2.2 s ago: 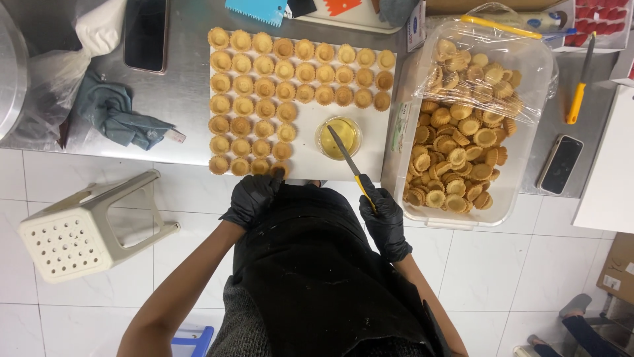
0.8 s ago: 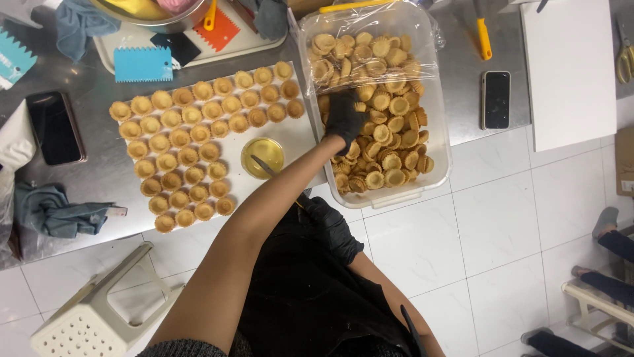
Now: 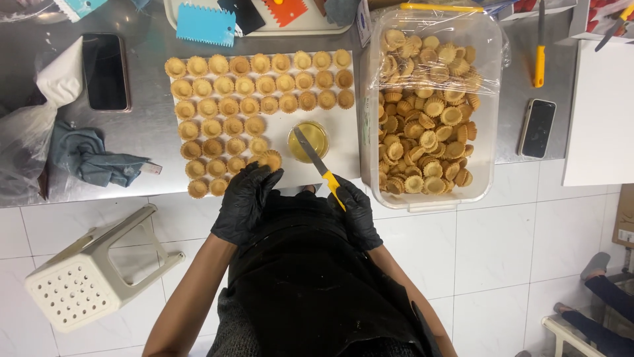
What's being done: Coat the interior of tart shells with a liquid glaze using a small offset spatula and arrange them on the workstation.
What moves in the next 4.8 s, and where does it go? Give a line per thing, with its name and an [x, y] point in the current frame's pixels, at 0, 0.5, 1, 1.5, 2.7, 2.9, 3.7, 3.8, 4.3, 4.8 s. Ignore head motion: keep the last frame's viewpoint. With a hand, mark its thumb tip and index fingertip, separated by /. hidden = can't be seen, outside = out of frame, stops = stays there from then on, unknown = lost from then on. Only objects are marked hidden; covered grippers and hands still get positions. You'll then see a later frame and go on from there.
yellow-handled offset spatula: [323, 170] [331, 182] [336, 179] [326, 175] [321, 156] [325, 165] [337, 174] [338, 170] [332, 169] [342, 171]
mini tart shell: [270, 160] [300, 143] [288, 143] [275, 124] stops
mini tart shell: hidden hidden hidden hidden hidden hidden [308, 138] [313, 141] [273, 144] [279, 144]
left hand: [262, 170]/[266, 162] [298, 153]/[301, 150] [287, 155]/[283, 149] [275, 133]/[271, 129] [405, 120]/[403, 122] [447, 175]/[455, 162] [305, 151]/[303, 131] [307, 154]/[307, 135] [270, 164]/[279, 153] [278, 162]/[283, 155]
right hand: [339, 189]/[331, 179] [348, 222]/[345, 196] [346, 213]/[347, 189] [336, 211]/[335, 184] [334, 200]/[335, 183] [320, 197]/[332, 171] [354, 223]/[351, 198] [354, 219]/[350, 191] [343, 202]/[344, 177] [350, 197]/[350, 173]

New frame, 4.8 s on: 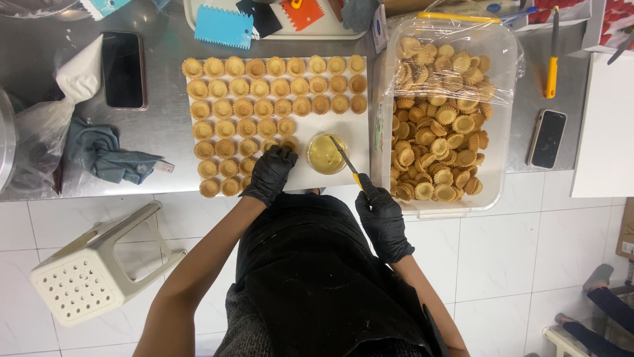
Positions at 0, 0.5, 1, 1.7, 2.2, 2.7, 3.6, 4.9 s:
yellow-handled offset spatula: [353, 172] [363, 169] [344, 154] [377, 180] [363, 183] [368, 175] stops
small clear cup of glaze: [327, 153] [339, 150] [352, 136] stops
mini tart shell: hidden hidden hidden [322, 139] [337, 139] [345, 145] [294, 160] hidden
left hand: [287, 163]/[292, 155] [326, 146]/[320, 133] [384, 137]/[388, 131] [313, 146]/[314, 139] [328, 142]/[330, 140] [334, 145]/[339, 146] [297, 178]/[297, 163] [317, 151]/[319, 147]
right hand: [360, 197]/[361, 174] [367, 195]/[371, 173] [359, 192]/[360, 172] [401, 218]/[391, 200] [373, 230]/[375, 202] [376, 222]/[380, 195] [371, 211]/[374, 187] [381, 203]/[374, 192]

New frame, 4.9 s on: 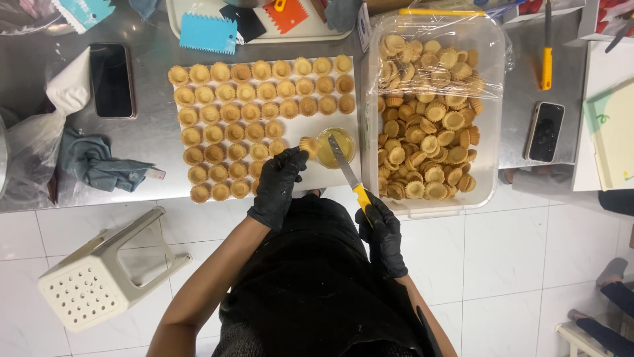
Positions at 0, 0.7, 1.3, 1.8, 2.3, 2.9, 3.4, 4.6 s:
yellow-handled offset spatula: [354, 181] [350, 181] [340, 177] [348, 192] [338, 167] [337, 146] [362, 179] [349, 171]
mini tart shell: [308, 147] [323, 155] [277, 180] [282, 172] stops
mini tart shell: hidden hidden hidden hidden hidden hidden [353, 115] [295, 131]
left hand: [302, 158]/[305, 153] [316, 166]/[320, 162] [273, 198]/[275, 185] [356, 156]/[363, 146] [405, 118]/[402, 116] [409, 104]/[405, 99] [346, 125]/[347, 124] [295, 141]/[287, 145]
right hand: [368, 208]/[362, 197] [357, 224]/[361, 199] [350, 213]/[351, 188] [348, 211]/[355, 185] [339, 198]/[341, 189] [356, 177]/[353, 171] [379, 205]/[370, 194] [357, 211]/[360, 184]

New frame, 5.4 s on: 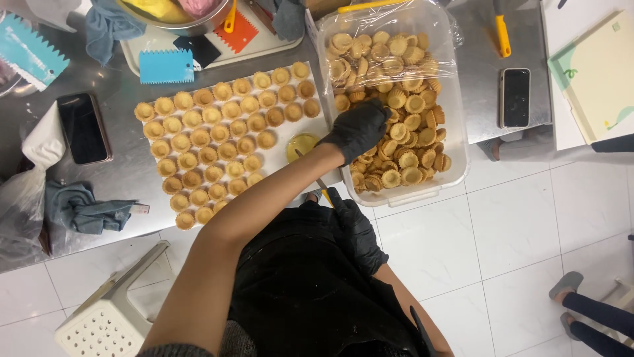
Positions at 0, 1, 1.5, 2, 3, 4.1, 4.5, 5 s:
yellow-handled offset spatula: [321, 185] [321, 179] [327, 187] [332, 176] [326, 192] [331, 191] [326, 190] [329, 180]
mini tart shell: hidden [263, 155] [298, 157] [283, 168] [276, 160] stops
mini tart shell: hidden hidden hidden hidden hidden [282, 156] [294, 156] [282, 186]
left hand: [385, 122]/[384, 115] [255, 165]/[258, 164] [294, 165]/[298, 162] [280, 184]/[277, 176] [389, 140]/[381, 137] [276, 165]/[280, 160] [285, 167]/[290, 162] [281, 197]/[279, 185]
right hand: [337, 218]/[332, 191] [343, 199]/[335, 192] [344, 231]/[342, 203] [344, 210]/[343, 186] [333, 217]/[333, 206] [353, 215]/[344, 203] [345, 228]/[339, 201] [349, 215]/[343, 189]

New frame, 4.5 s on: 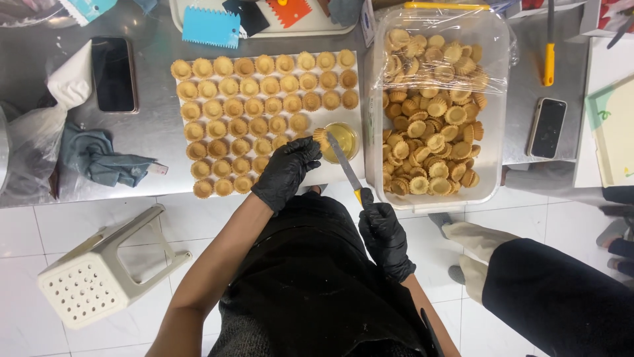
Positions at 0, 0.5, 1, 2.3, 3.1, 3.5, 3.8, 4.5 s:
yellow-handled offset spatula: [352, 178] [354, 169] [351, 174] [348, 170] [360, 176] [364, 168] [361, 169] [359, 179]
mini tart shell: [320, 139] [296, 168] [295, 160] hidden hidden hidden [304, 158] [304, 158]
mini tart shell: hidden hidden hidden [328, 142] [335, 145] [329, 153] [303, 177] hidden
left hand: [313, 147]/[318, 144] [301, 177]/[300, 165] [298, 189]/[291, 169] [324, 159]/[325, 151] [333, 150]/[334, 149] [325, 170]/[322, 158] [307, 192]/[302, 186] [346, 160]/[346, 150]
right hand: [362, 220]/[365, 192] [368, 208]/[368, 181] [363, 203]/[362, 181] [358, 185]/[350, 177] [370, 220]/[371, 192] [372, 207]/[376, 183] [370, 204]/[372, 179] [363, 201]/[366, 176]

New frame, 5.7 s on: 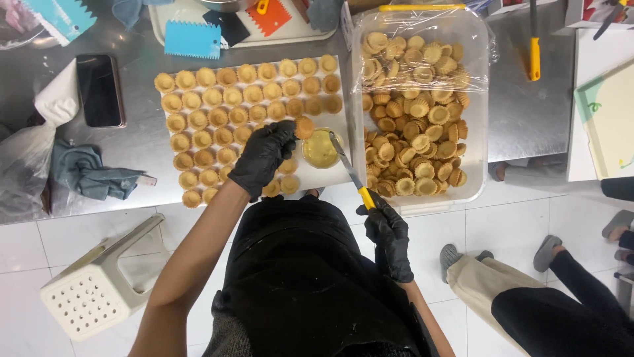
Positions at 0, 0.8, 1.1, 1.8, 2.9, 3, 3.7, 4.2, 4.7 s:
yellow-handled offset spatula: [357, 180] [345, 178] [342, 180] [341, 181] [285, 176] [275, 172] [271, 167] [272, 161] [284, 168]
small clear cup of glaze: [322, 147] [322, 147] [322, 147] [322, 147] [254, 145] [244, 144] [238, 145] stops
left hand: [289, 126]/[294, 130] [292, 131]/[296, 135] [297, 134]/[294, 130] [297, 135]/[300, 127] [242, 148]/[242, 154] [231, 148]/[230, 154] [403, 113]/[410, 107] [414, 114]/[411, 109] [217, 158]/[221, 153]
right hand: [373, 215]/[367, 196] [353, 215]/[355, 189] [350, 215]/[350, 189] [351, 214]/[346, 192] [304, 201]/[300, 176] [292, 198]/[287, 171] [295, 204]/[290, 191] [311, 190]/[308, 180] [309, 182]/[301, 172]

